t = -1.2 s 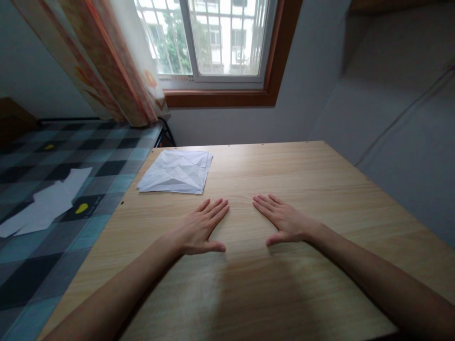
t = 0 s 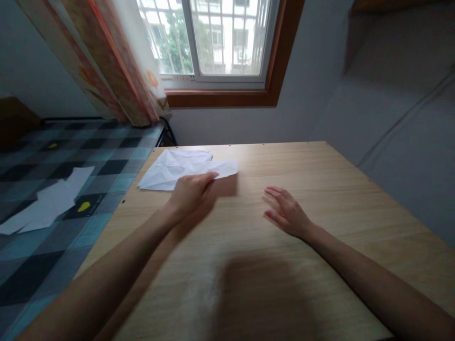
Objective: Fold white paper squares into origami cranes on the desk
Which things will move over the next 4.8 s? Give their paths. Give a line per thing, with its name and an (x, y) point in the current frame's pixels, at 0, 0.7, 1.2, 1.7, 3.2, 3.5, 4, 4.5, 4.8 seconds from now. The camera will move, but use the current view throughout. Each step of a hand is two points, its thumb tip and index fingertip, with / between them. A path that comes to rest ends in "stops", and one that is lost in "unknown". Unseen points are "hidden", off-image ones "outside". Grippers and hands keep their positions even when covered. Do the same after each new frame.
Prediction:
white creased paper square: (212, 171) (246, 210) (246, 212) (246, 212) (245, 194) (241, 193) (242, 195) (232, 191) (231, 190)
left hand: (210, 181)/(215, 179) (233, 204)/(229, 178) (244, 225)/(237, 194) (218, 238)/(224, 204) (234, 195)/(231, 174) (239, 202)/(238, 185) (234, 204)/(236, 187) (242, 212)/(237, 215) (238, 202)/(231, 209)
right hand: (267, 212)/(264, 192) (278, 192)/(291, 170) (235, 224)/(235, 191) (270, 206)/(262, 190) (266, 190)/(270, 170) (238, 208)/(238, 184) (264, 212)/(260, 197) (257, 209)/(252, 207) (258, 193)/(253, 189)

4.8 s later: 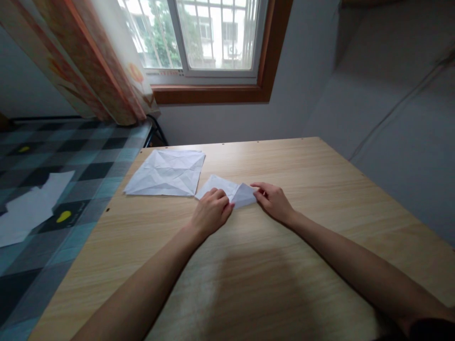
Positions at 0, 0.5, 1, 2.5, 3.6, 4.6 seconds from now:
white creased paper square: (227, 192) (225, 193) (228, 195) (242, 199) (236, 192) (232, 191)
left hand: (235, 204)/(228, 212) (236, 210)/(242, 195) (240, 214)/(242, 195) (225, 200)/(233, 191) (233, 204)/(236, 197) (230, 204)/(237, 197)
right hand: (255, 193)/(249, 189) (250, 202)/(239, 199) (268, 205)/(263, 208) (254, 198)/(250, 190) (254, 200)/(251, 196) (233, 214)/(234, 187)

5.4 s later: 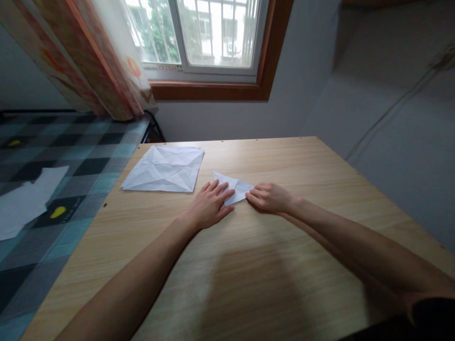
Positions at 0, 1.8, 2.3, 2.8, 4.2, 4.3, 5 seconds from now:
white creased paper square: (233, 189) (239, 192) (235, 194) (239, 190) (235, 202) (234, 204) (237, 200)
right hand: (250, 199)/(252, 199) (237, 195)/(240, 194) (234, 201)/(237, 185) (238, 196)/(242, 185) (224, 213)/(225, 176) (221, 218)/(221, 181) (236, 211)/(236, 184)

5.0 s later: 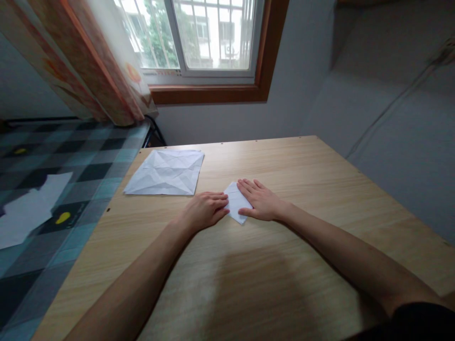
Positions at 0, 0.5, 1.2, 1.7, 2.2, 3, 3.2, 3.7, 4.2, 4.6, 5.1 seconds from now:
left hand: (229, 211)/(229, 209) (231, 215)/(230, 212) (238, 218)/(231, 215) (230, 211)/(233, 211) (231, 209)/(232, 208) (227, 201)/(229, 192) (230, 201)/(233, 201) (235, 206)/(236, 200) (235, 219)/(238, 198) (235, 214)/(240, 201) (237, 218)/(239, 200)
right hand: (237, 213)/(236, 185) (257, 195)/(250, 183) (243, 212)/(250, 212) (245, 212)/(253, 212) (249, 205)/(251, 209) (248, 204)/(246, 202) (249, 204)/(245, 207) (241, 226)/(238, 222) (263, 196)/(250, 192) (254, 196)/(251, 200) (244, 214)/(239, 216)

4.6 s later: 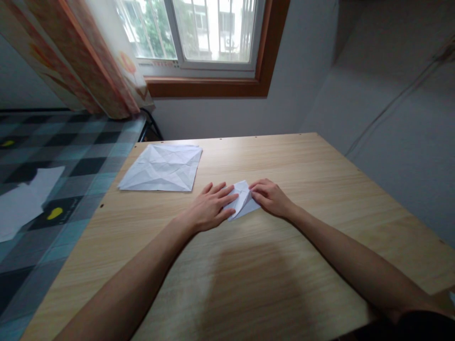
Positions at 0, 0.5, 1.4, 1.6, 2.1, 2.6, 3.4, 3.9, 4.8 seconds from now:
white creased paper square: (241, 199) (239, 198) (238, 198) (237, 199) (239, 198) (240, 200) (239, 196) (239, 192) (240, 190)
left hand: (233, 211)/(238, 198) (235, 216)/(238, 197) (238, 220)/(236, 185) (230, 213)/(234, 181) (234, 214)/(233, 198) (228, 201)/(225, 201) (232, 204)/(234, 203) (225, 208)/(232, 200) (233, 197)/(234, 183)
right hand: (253, 193)/(249, 197) (243, 212)/(237, 214) (246, 213)/(250, 213) (247, 218)/(252, 214) (252, 205)/(255, 206) (258, 195)/(255, 197) (235, 220)/(229, 206) (245, 207)/(242, 205) (248, 200)/(241, 197)

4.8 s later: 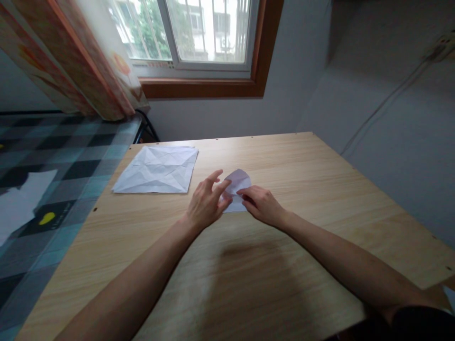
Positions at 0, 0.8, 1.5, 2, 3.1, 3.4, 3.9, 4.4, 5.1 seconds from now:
left hand: (229, 198)/(230, 183) (225, 191)/(223, 178) (227, 193)/(224, 198) (228, 199)/(230, 196) (232, 211)/(236, 202) (231, 212)/(236, 201) (234, 212)/(234, 194) (237, 224)/(234, 204) (228, 202)/(232, 190)
right hand: (244, 201)/(237, 197) (240, 203)/(232, 203) (231, 220)/(226, 205) (238, 215)/(230, 218) (239, 195)/(231, 181) (246, 187)/(244, 171) (247, 189)/(241, 181) (241, 193)/(239, 189) (239, 188)/(241, 173)

